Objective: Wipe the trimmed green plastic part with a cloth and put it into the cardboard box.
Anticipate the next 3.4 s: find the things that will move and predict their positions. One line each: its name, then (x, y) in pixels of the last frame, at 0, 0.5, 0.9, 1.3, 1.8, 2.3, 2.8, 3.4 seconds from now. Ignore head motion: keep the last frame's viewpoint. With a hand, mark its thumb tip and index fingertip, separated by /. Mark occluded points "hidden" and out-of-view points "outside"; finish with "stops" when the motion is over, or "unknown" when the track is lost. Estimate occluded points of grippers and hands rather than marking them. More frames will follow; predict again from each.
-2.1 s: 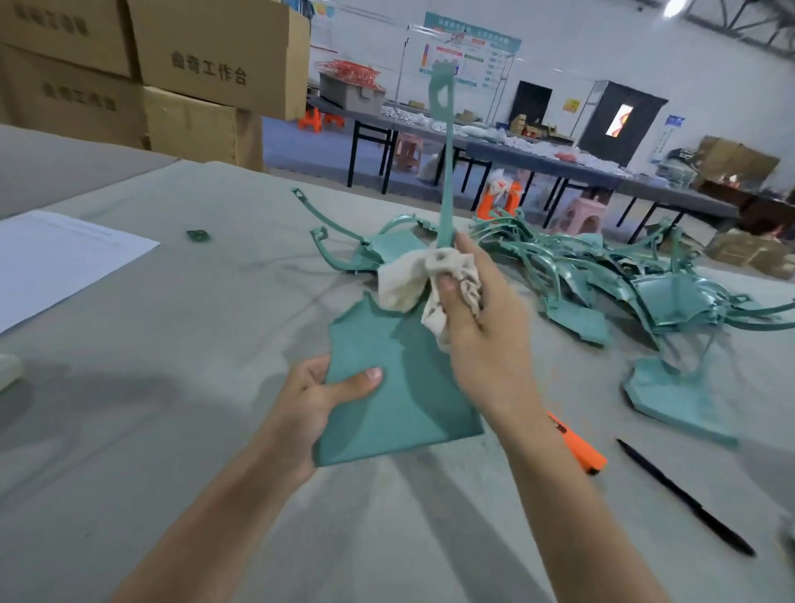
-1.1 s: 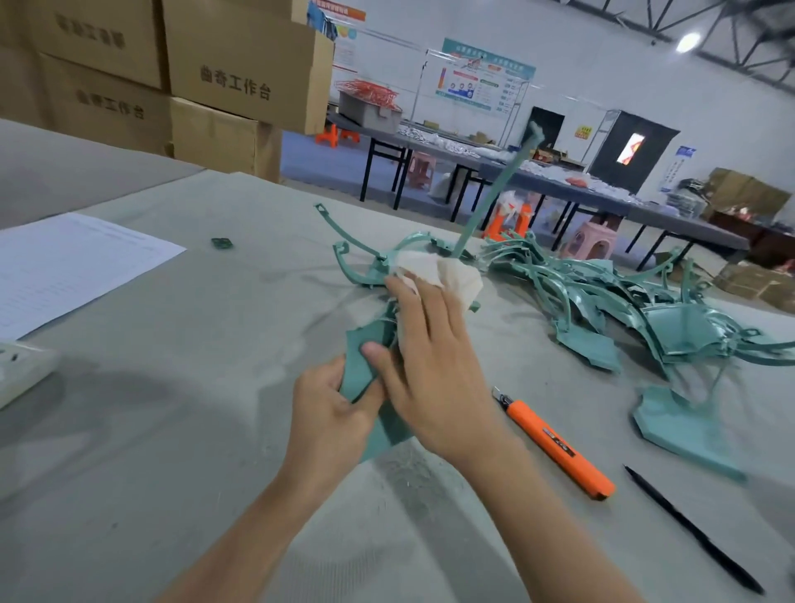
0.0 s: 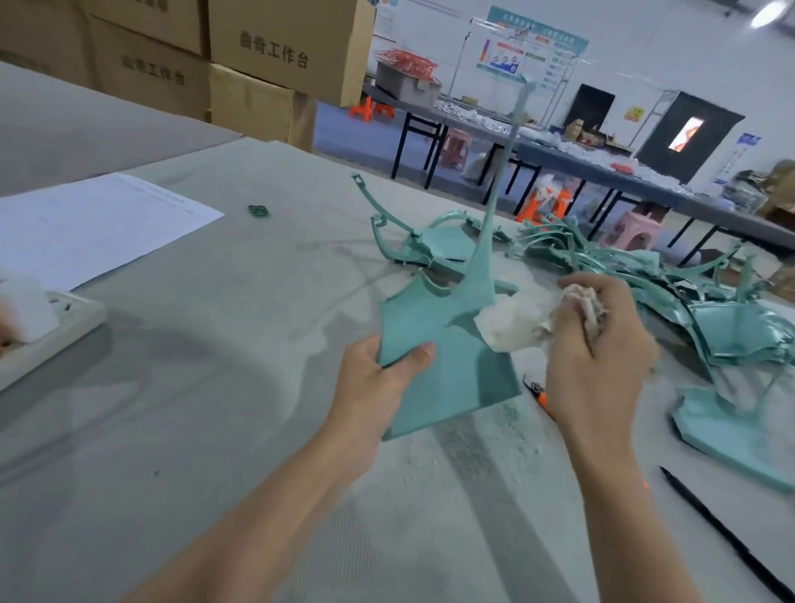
green plastic part: (445, 348) (414, 319) (429, 305) (427, 306) (448, 366) (447, 332) (445, 342) (425, 284)
white cloth: (540, 317) (499, 368) (523, 362) (467, 353) (481, 300) (578, 311) (546, 340) (503, 326)
left hand: (433, 346)/(433, 340) (399, 325)/(404, 309) (410, 319)/(424, 295) (389, 288)/(434, 291) (454, 372)/(454, 381) (419, 334)/(436, 303) (419, 338)/(439, 310) (424, 315)/(437, 285)
right hand: (573, 291)/(559, 288) (497, 363)/(478, 325) (495, 336)/(496, 324) (459, 405)/(429, 383) (492, 349)/(450, 309) (567, 316)/(558, 301) (518, 331)/(505, 302) (465, 351)/(528, 312)

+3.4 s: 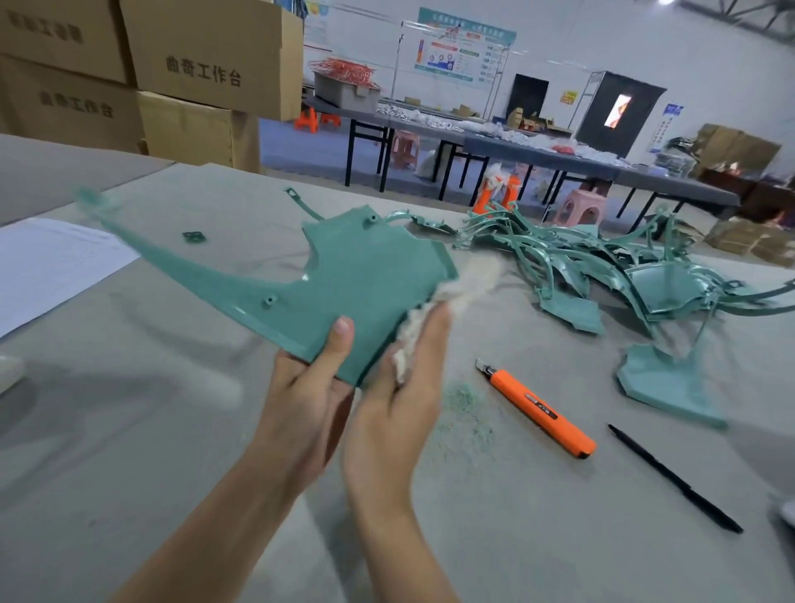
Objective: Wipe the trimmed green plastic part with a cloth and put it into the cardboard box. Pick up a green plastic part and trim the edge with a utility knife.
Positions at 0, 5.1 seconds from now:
white cloth: (429, 317) (639, 455)
left hand: (348, 318)/(362, 287) (372, 388)/(386, 388)
right hand: (396, 347)/(450, 300) (644, 393)/(628, 396)

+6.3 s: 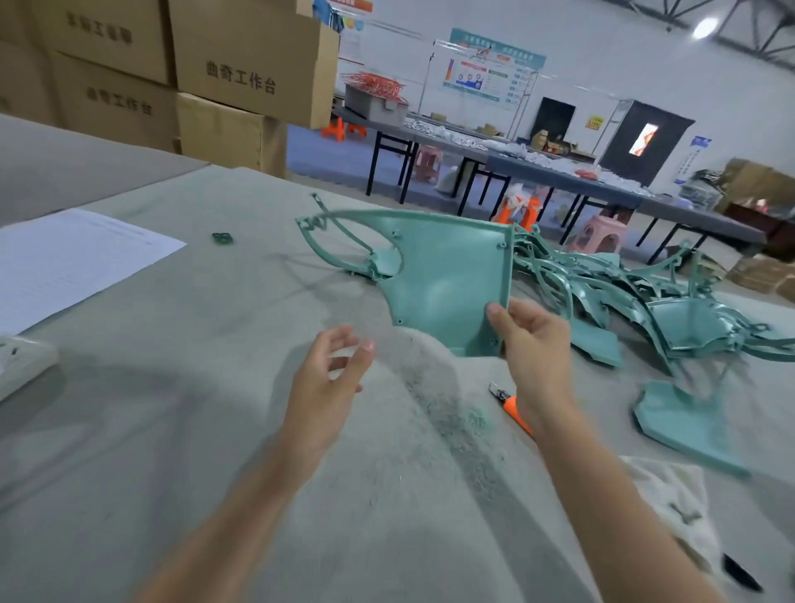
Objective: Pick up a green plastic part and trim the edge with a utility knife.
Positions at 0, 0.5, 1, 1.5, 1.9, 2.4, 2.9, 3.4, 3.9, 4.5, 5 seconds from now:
green plastic part: (447, 276) (394, 339) (405, 334) (407, 343) (383, 351) (389, 331) (388, 339) (400, 341) (422, 368) stops
orange utility knife: (514, 412) (514, 412) (522, 413) (557, 369) (437, 388) (421, 405) (432, 398) (478, 375) (509, 399) (549, 389) (504, 411)
left hand: (369, 340)/(359, 327) (355, 342)/(393, 341) (387, 358)/(388, 328) (395, 363)/(394, 351) (373, 356)/(377, 344) (373, 359)/(371, 359) (379, 364)/(370, 369) (385, 370)/(378, 377) (397, 393)/(417, 389) (400, 382)/(414, 391) (404, 387)/(419, 391)
right hand: (488, 309)/(474, 309) (415, 392)/(398, 387) (542, 408)/(540, 403) (548, 383)/(552, 375) (436, 402)/(427, 392) (418, 408)/(405, 394) (426, 404)/(418, 387) (467, 376)/(475, 356) (459, 382)/(471, 368) (509, 373)/(500, 391) (463, 388)/(461, 407)

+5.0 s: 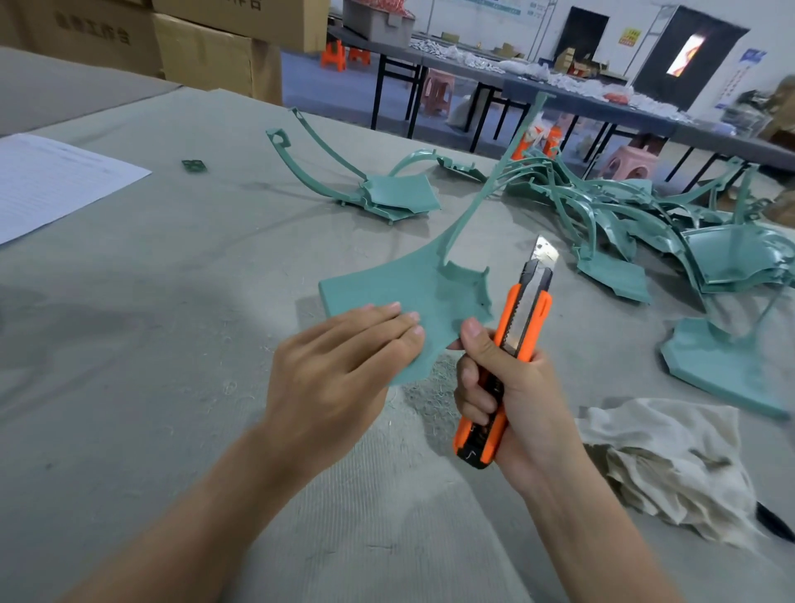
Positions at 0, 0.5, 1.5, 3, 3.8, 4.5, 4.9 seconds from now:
green plastic part: (416, 298) (406, 292) (385, 293) (404, 283) (408, 289) (425, 304) (410, 295)
orange utility knife: (512, 351) (544, 350) (426, 346) (463, 337) (487, 326) (523, 365) (570, 345)
left hand: (388, 324)/(408, 329) (372, 314)/(398, 320) (377, 305)/(387, 293) (380, 315)/(382, 299) (382, 311)/(387, 301) (391, 342)/(434, 326) (377, 328)/(416, 315)
right hand: (462, 324)/(458, 347) (494, 324)/(483, 339) (418, 341)/(414, 382) (449, 333)/(458, 370) (474, 316)/(481, 343) (480, 322)/(518, 351) (518, 314)/(511, 327)

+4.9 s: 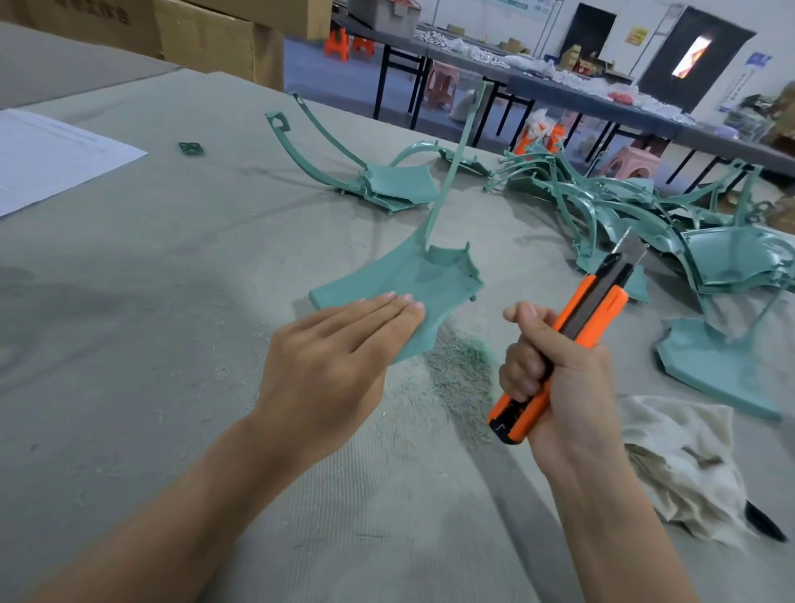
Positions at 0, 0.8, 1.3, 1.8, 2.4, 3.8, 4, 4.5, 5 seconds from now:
green plastic part: (407, 283) (420, 289) (413, 275) (409, 271) (417, 272) (442, 291) (477, 276) (401, 223) (442, 280)
orange utility knife: (566, 338) (579, 330) (495, 352) (522, 341) (498, 352) (528, 345) (544, 354) (498, 343) (550, 350)
left hand: (373, 316)/(412, 304) (387, 326)/(422, 312) (387, 311)/(423, 306) (369, 304)/(413, 298) (391, 313)/(427, 309) (399, 315)/(443, 304) (402, 283)/(363, 214) (369, 249)/(384, 226) (364, 311)/(404, 265)
right hand: (515, 306)/(508, 319) (534, 292)/(526, 309) (442, 331)/(462, 355) (465, 327)/(455, 344) (435, 343)/(468, 373) (478, 314)/(497, 339) (505, 313)/(536, 341) (431, 329)/(441, 325) (525, 292)/(517, 338)

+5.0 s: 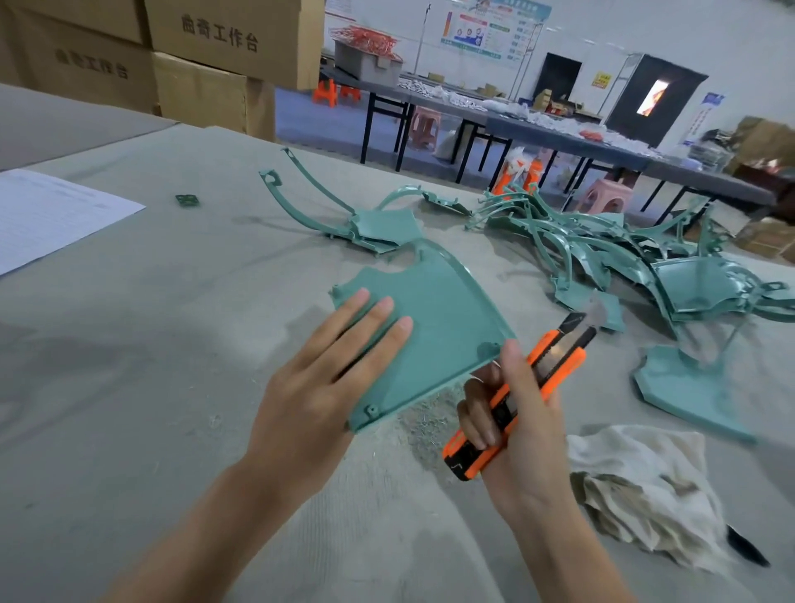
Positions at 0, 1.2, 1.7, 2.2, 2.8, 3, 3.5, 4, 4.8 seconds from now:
green plastic part: (425, 326) (327, 279) (341, 305) (331, 298) (340, 301) (325, 296) (333, 300) (345, 304) (363, 317)
orange utility knife: (524, 388) (418, 401) (447, 381) (416, 415) (437, 397) (417, 411) (428, 398) (446, 386) (484, 368)
left hand: (354, 354)/(389, 312) (345, 298)/(349, 325) (371, 333)/(373, 337) (351, 326)/(345, 322) (358, 328)/(363, 318) (346, 319)/(350, 311) (354, 326)/(356, 317) (360, 336)/(362, 316) (377, 359)/(388, 333)
right hand: (499, 336)/(495, 377) (386, 409)/(416, 414) (414, 384)/(439, 399) (383, 423)/(419, 430) (402, 398)/(438, 414) (379, 416)/(403, 411) (393, 398)/(424, 410) (411, 389)/(445, 406) (455, 358)/(483, 396)

